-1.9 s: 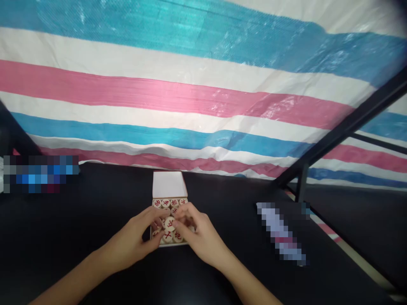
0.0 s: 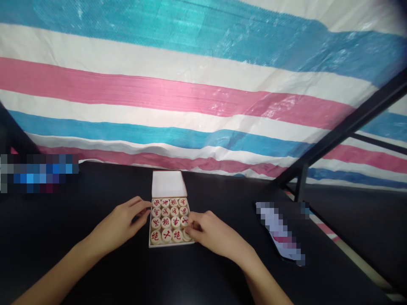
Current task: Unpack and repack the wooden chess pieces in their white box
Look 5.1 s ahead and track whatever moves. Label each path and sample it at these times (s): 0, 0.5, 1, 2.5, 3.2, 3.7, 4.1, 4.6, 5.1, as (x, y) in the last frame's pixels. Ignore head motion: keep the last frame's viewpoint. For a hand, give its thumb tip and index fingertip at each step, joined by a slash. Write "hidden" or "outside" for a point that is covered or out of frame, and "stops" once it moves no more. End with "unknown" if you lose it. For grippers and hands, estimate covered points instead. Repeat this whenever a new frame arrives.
yellow printed chess box lid: (169, 184) (169, 184) (169, 183) (172, 220) stops
left hand: (149, 212)/(155, 208) (147, 205)/(151, 200) (153, 196)/(157, 190) (158, 221)/(160, 208) (160, 236)/(162, 210) (160, 237)/(163, 211) (160, 235)/(163, 209) (155, 215)/(156, 200) (153, 213)/(152, 213)
right hand: (188, 228)/(192, 237) (190, 206)/(187, 209) (187, 195)/(181, 195) (191, 199)/(185, 201) (184, 203)/(180, 203) (183, 204)/(178, 202) (183, 203)/(179, 203) (190, 198)/(183, 197) (190, 199)/(191, 212)

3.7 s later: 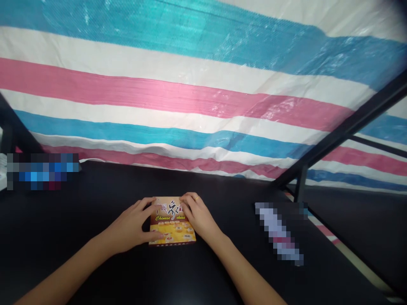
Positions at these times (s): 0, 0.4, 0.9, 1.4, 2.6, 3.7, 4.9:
yellow printed chess box lid: (172, 220) (172, 220) (172, 220) (172, 220) (169, 212) (169, 227) (171, 201)
left hand: (160, 235)/(163, 210) (160, 233)/(163, 208) (156, 214)/(157, 199) (154, 212)/(152, 212) (156, 214)/(158, 196) (143, 217)/(159, 212) (152, 212)/(154, 198)
right hand: (183, 203)/(178, 201) (183, 203)/(179, 202) (190, 198)/(183, 197) (190, 199)/(190, 212) (183, 223)/(176, 208) (190, 219)/(184, 212) (188, 213)/(190, 194)

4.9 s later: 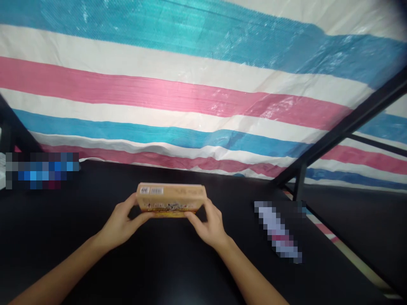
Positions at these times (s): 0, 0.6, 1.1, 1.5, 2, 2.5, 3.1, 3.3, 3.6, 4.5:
yellow printed chess box lid: (171, 199) (168, 199) (168, 200) (168, 200) (166, 202) (179, 194) (176, 201) (173, 199) (172, 198) (175, 193)
white box tray of chess pieces: hidden hidden hidden hidden hidden (169, 196) (176, 201) (173, 199) (172, 198) hidden
left hand: (152, 211)/(154, 197) (159, 202)/(162, 195) (159, 202)/(162, 195) (159, 203)/(163, 195) (158, 205)/(159, 194) (172, 235)/(172, 199) (162, 209)/(168, 205) (160, 206)/(165, 206) (159, 206)/(162, 204) (169, 228)/(169, 206)
right hand: (188, 211)/(189, 193) (183, 202)/(187, 184) (182, 202)/(187, 185) (182, 202)/(186, 185) (182, 203)/(186, 186) (166, 219)/(171, 198) (187, 201)/(182, 190) (185, 198)/(180, 191) (185, 197)/(179, 197) (165, 221)/(170, 197)

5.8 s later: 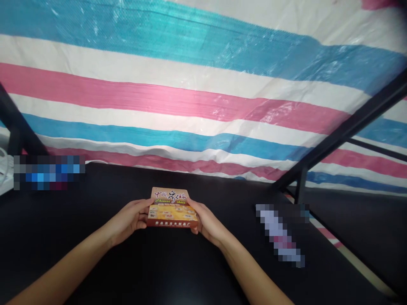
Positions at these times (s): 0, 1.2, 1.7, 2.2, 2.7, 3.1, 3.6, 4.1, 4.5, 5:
yellow printed chess box lid: (172, 208) (175, 198) (168, 214) (179, 185) (172, 180) (171, 182) stops
left hand: (155, 199)/(159, 205) (153, 204)/(154, 192) (157, 210)/(153, 218) (153, 196)/(157, 183) (160, 185)/(158, 178) (157, 190)/(159, 188) (154, 192)/(158, 193) (153, 193)/(157, 191) (159, 201)/(159, 201) (156, 198)/(161, 200)
right hand: (186, 198)/(179, 210) (190, 208)/(189, 194) (181, 210)/(179, 215) (196, 192)/(195, 180) (188, 189)/(186, 179) (186, 192)/(180, 192) (186, 199)/(181, 194) (184, 198)/(180, 192) (180, 203)/(179, 201) (180, 202)/(177, 199)

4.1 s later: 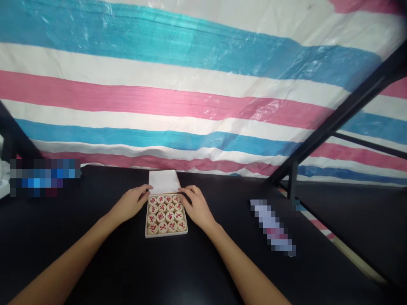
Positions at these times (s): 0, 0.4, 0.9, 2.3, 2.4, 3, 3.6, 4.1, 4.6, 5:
round wooden piece, red character: (176, 199) (176, 199) (176, 200) (184, 199) stops
round wooden piece, red character: (178, 207) hidden hidden hidden hidden hidden (179, 207) (195, 205) (187, 207) (186, 207)
left hand: (150, 192)/(154, 191) (155, 201)/(156, 200) (152, 197)/(157, 199) (150, 198)/(156, 192) (150, 198)/(156, 192) (151, 199)/(156, 194) stops
right hand: (180, 196)/(176, 191) (176, 201)/(175, 200) (176, 201)/(174, 198) (183, 209)/(172, 208) (185, 210)/(172, 208) (183, 209)/(174, 208) (179, 209)/(175, 207) (194, 204)/(192, 198) (185, 208)/(182, 201) (194, 204)/(186, 197)

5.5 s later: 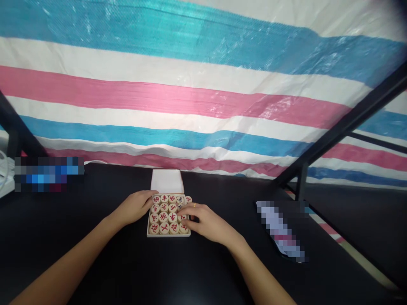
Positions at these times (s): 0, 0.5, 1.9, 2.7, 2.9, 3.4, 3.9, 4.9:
round wooden piece, red soldier character: (184, 228) (184, 228) (196, 228) (194, 231) (194, 231) (194, 231) (194, 230) hidden
round wooden piece, red advisor character: (182, 217) (202, 212) (192, 216) (192, 216) (192, 216) (192, 216) (192, 216) hidden
round wooden piece, red cannon character: (175, 228) (175, 228) (175, 228) (192, 203) (199, 201) (195, 201) stops
right hand: (182, 222)/(174, 217) (200, 216)/(195, 207) (198, 238)/(200, 228) (193, 208)/(190, 205) (202, 204)/(197, 200) (199, 215)/(195, 195) (198, 242)/(190, 198) (172, 221)/(171, 220)

